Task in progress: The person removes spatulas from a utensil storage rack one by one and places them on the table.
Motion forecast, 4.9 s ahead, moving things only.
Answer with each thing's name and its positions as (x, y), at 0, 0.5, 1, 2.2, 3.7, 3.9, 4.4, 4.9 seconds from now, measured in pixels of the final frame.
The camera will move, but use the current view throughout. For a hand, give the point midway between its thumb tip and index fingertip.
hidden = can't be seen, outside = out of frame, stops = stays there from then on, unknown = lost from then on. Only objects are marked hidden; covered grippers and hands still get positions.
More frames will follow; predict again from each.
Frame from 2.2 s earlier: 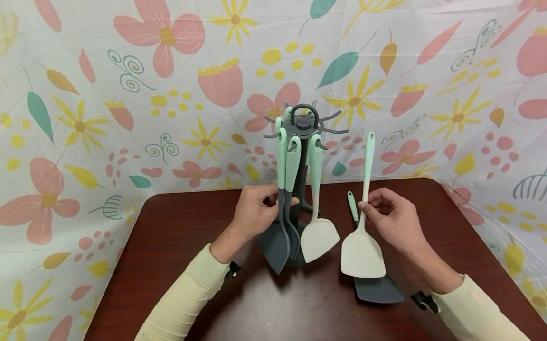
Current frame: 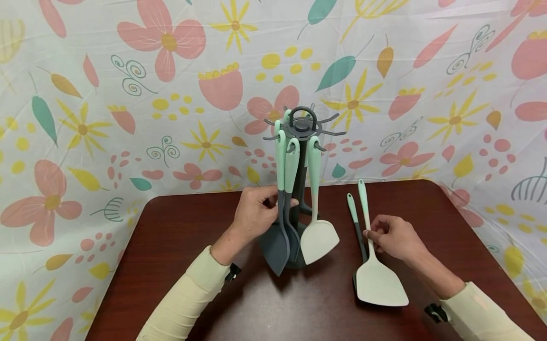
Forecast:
white spatula with mint handle: (372, 254) (371, 255) (372, 255) (370, 258) (369, 266) stops
right hand: (376, 235) (376, 238) (376, 241) (376, 243) (369, 221) (364, 216) (354, 208) (342, 207)

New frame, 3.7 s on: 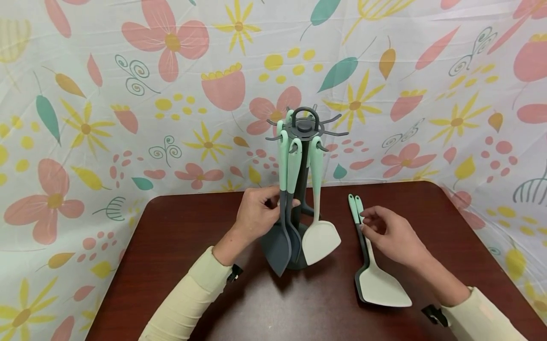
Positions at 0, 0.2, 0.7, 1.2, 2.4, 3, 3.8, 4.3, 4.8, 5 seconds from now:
right hand: (370, 222) (365, 217) (355, 209) (343, 208) (326, 215) (325, 218) stops

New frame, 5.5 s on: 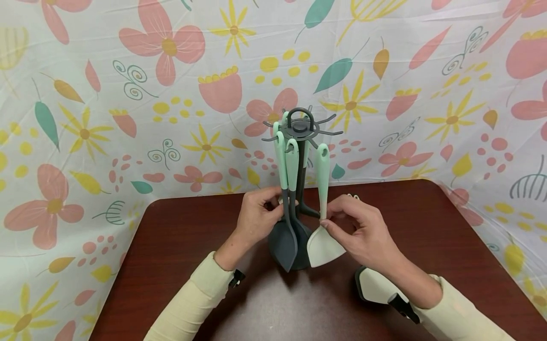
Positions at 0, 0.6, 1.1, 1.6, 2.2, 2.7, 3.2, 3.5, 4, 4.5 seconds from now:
white spatula with mint handle: (323, 214) (334, 214) (347, 212) (358, 213) (368, 214) (370, 228) (371, 232) (373, 234) (374, 237) (378, 243)
right hand: (330, 222) (341, 223) (353, 218) (365, 217) (375, 217) (378, 221) (379, 223) (379, 224) (382, 228) (385, 231)

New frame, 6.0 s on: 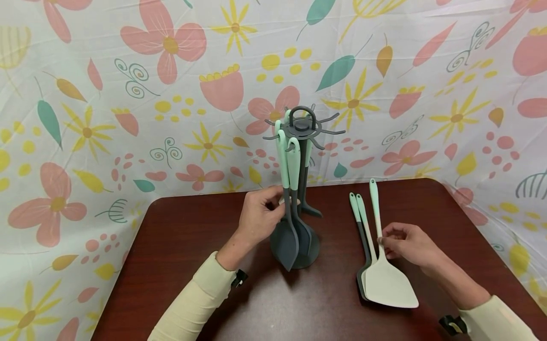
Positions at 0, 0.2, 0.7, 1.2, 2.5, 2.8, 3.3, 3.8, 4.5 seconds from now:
white spatula with mint handle: (381, 252) (381, 253) (378, 256) (378, 256) (377, 257) (377, 257) (375, 256) (374, 266) (374, 266)
right hand: (387, 240) (386, 241) (384, 244) (385, 246) (385, 246) (385, 247) (386, 245) (390, 235) (380, 222)

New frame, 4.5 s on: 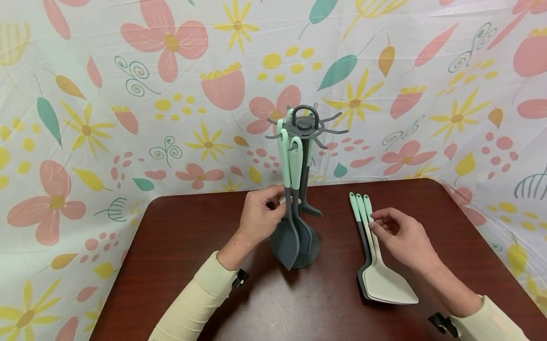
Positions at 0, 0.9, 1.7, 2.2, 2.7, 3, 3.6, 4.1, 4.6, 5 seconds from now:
right hand: (380, 222) (361, 216) (350, 211) (344, 208) (336, 207) (331, 206) (322, 204) (314, 203) (308, 201) (305, 200)

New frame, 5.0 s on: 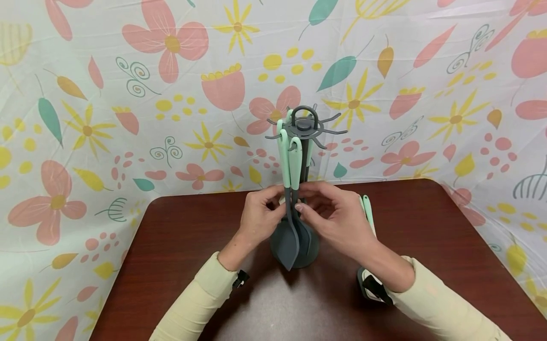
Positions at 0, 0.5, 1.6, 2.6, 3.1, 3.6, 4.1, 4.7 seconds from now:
dark gray spatula with mint handle: (295, 200) (296, 199) (299, 198) (298, 200) (301, 203) (308, 209) (320, 214) (340, 215)
right hand: (305, 200) (304, 200) (306, 199) (307, 202) (309, 206) (315, 212) (327, 219) (349, 222)

